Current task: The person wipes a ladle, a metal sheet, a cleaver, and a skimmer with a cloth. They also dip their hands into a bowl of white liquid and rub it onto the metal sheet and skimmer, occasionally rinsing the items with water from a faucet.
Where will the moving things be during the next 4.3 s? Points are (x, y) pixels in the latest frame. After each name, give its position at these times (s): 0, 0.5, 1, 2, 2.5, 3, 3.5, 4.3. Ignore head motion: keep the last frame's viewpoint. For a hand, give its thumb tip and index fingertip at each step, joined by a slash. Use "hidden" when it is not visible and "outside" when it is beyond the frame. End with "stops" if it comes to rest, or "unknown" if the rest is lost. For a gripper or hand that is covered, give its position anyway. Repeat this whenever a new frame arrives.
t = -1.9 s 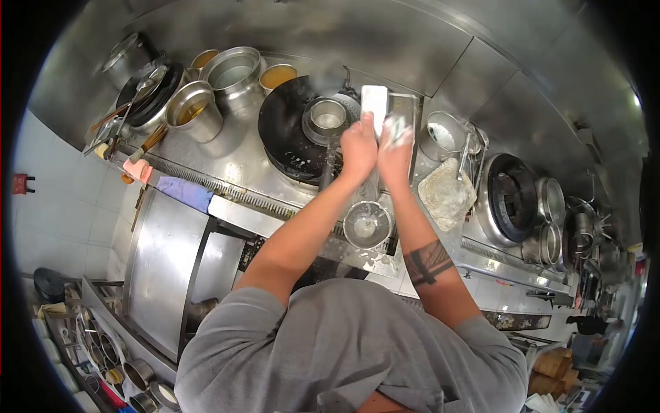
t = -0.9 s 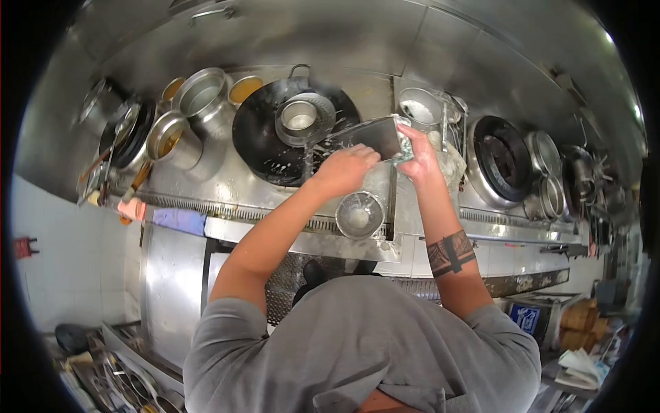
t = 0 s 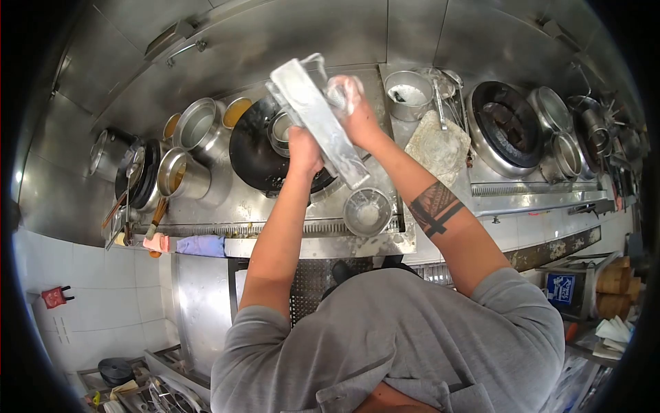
rectangular steel holder with wire frame: (318, 120) (310, 144) (284, 123) (299, 132) (299, 141) (307, 126) (386, 137) (392, 182)
soapy green scouring cloth: (340, 97) (320, 68) (335, 105) (275, 75) (280, 99) (361, 115) hidden hidden
small steel cup: (283, 128) (283, 128) (283, 128) (283, 128) (283, 128) (283, 128) (283, 128) (255, 120)
left hand: (317, 114)/(324, 110) (310, 128)/(325, 134) (259, 116)/(282, 95) (264, 117)/(295, 102) (267, 128)/(297, 118) (295, 105)/(314, 107) (359, 104)/(355, 114) (243, 138)/(245, 132)
right hand: (333, 99)/(339, 80) (312, 67)/(316, 56) (319, 106)/(331, 88) (278, 96)/(266, 89) (291, 126)/(284, 113) (383, 110)/(379, 98) (395, 142)/(389, 130) (392, 188)/(400, 180)

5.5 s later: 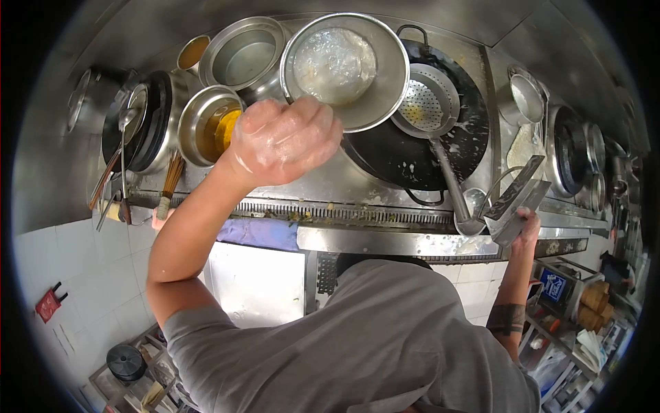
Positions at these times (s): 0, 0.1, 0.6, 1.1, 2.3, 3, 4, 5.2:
rectangular steel holder with wire frame: (516, 201) (515, 201) (509, 202) (506, 220) (513, 251) (512, 258) (486, 176) (509, 224)
small steel cup: (344, 72) (339, 72) (256, 43) (249, 55) (318, 90) (324, 115) (310, 152) (306, 151)
left hand: (316, 127)/(330, 124) (310, 128)/(323, 124) (236, 52)/(235, 43) (243, 53)/(240, 52) (365, 85)/(363, 79) (366, 164)/(353, 145) (303, 109)/(304, 101) outside
right hand: (521, 208)/(518, 200) (521, 206)/(517, 195) (521, 206)/(515, 207) (525, 221)/(516, 217) (521, 264)/(527, 249) (520, 268)/(522, 251) (506, 187)/(519, 172) (523, 232)/(529, 219)

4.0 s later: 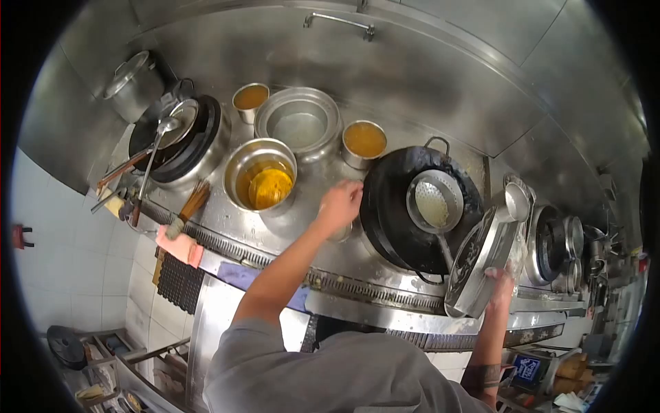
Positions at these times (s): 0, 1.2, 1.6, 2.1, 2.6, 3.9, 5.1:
rectangular steel holder with wire frame: (481, 262) (494, 308) (490, 301) (495, 276) (497, 275) (503, 292) (522, 263)
soapy green scouring cloth: hidden hidden hidden hidden (535, 250) (522, 265) (536, 263)
left hand: (359, 190)/(361, 184) (322, 28)/(305, 26) (342, 34)/(319, 35) (504, 278)/(493, 241) (510, 276)/(498, 274) (522, 272)/(526, 275) (523, 285)/(528, 276)
right hand: (496, 269)/(505, 259) (507, 303)/(511, 294) (509, 303)/(495, 303) (511, 282)/(514, 269) (534, 255)/(526, 251) (518, 275)/(525, 258) (532, 258)/(527, 255)

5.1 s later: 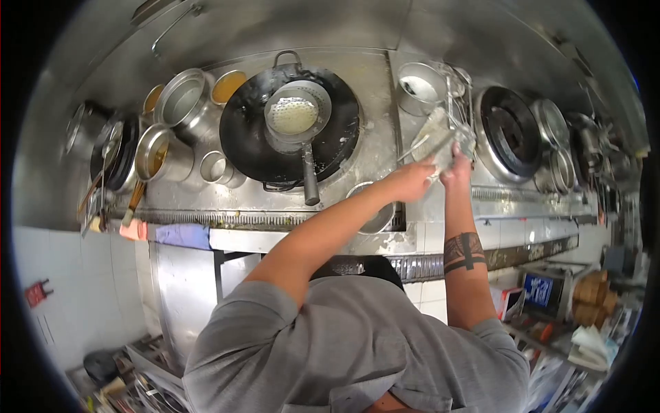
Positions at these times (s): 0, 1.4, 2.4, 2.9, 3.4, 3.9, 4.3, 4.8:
rectangular steel holder with wire frame: (443, 150) (459, 148) stops
soapy green scouring cloth: (464, 145) (411, 85) (356, 86) (379, 125) (378, 116) (388, 122) (374, 139) (357, 144)
steel ring: hidden (291, 118) (343, 124) (331, 127) (328, 153) (340, 145) (330, 148) (335, 138)
left hand: (427, 172)/(436, 159) (304, 134)/(301, 131) (348, 123)/(338, 111) (302, 150)/(290, 143) (301, 131)/(298, 136) (297, 156)/(293, 163) (285, 119)/(302, 109) (304, 109)/(332, 92)
right hand: (453, 139)/(446, 137) (415, 85)/(416, 84) (363, 80)/(349, 71) (378, 106)/(371, 113) (381, 104)/(368, 116) (383, 106)/(377, 121) (371, 145)/(374, 121) (359, 156)/(351, 136)

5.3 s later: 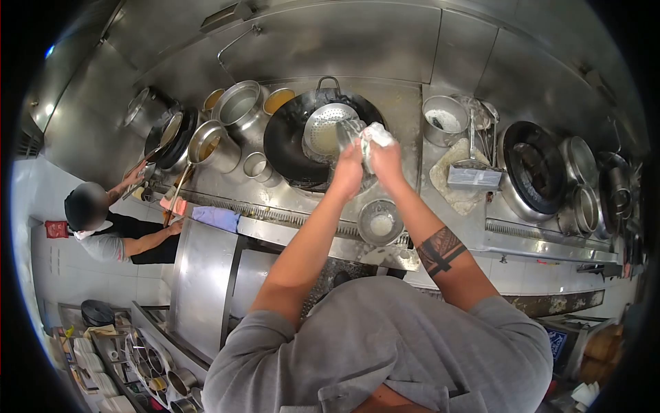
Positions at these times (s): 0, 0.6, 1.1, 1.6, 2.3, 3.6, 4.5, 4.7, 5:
soapy green scouring cloth: (376, 138) (387, 136) (386, 144) (345, 188) (404, 179) (442, 120) (381, 92) (408, 113) (396, 90)
steel ring: (353, 147) (362, 160) (351, 145) (355, 158) (400, 149) hidden hidden (480, 147) (480, 147)
large perforated steel skimmer: (331, 130) (331, 130) (331, 130) (331, 130) (331, 130) (327, 125) (398, 126) (384, 126) (410, 122)
left hand: (351, 137)/(366, 133) (356, 193)/(366, 184) (329, 150)/(324, 140) (336, 144)/(330, 131) (401, 148)/(386, 135) (336, 162)/(327, 165) (384, 192)/(382, 187) (377, 197)/(373, 194) (369, 198)/(371, 193)
right hand: (366, 133)/(364, 129) (382, 123)/(378, 125) (390, 122)/(383, 127) (348, 193)/(340, 178) (403, 182)/(394, 169) (440, 128)/(443, 128) (372, 92)/(371, 92) (398, 110)/(404, 109) (380, 88)/(383, 79)

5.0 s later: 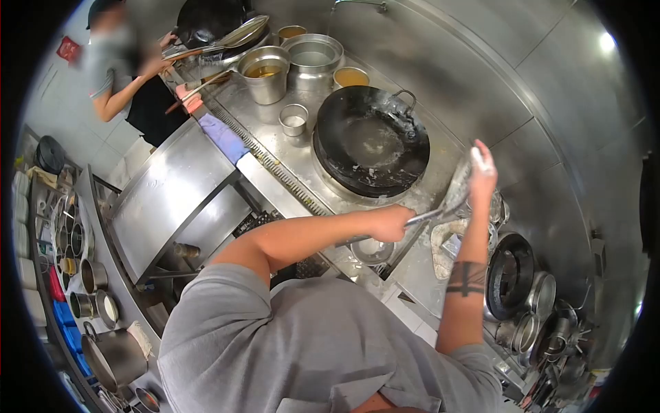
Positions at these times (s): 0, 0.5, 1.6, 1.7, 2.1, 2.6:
soapy green scouring cloth: (481, 159) (486, 169) (466, 171) (455, 158) (465, 154) (463, 145)
large perforated steel skimmer: (460, 184) (450, 160) (456, 183) (464, 187) (471, 187) (469, 181)
left hand: (402, 224)/(405, 221) (385, 186)/(387, 179) (416, 224)/(415, 219) (421, 225)/(419, 220) (420, 230)/(419, 224) (420, 223)/(419, 218)
right hand: (473, 149)/(476, 143) (494, 163)/(489, 157) (468, 163)/(485, 152) (454, 151)/(474, 141) (456, 147)/(465, 135) (463, 138)/(478, 131)

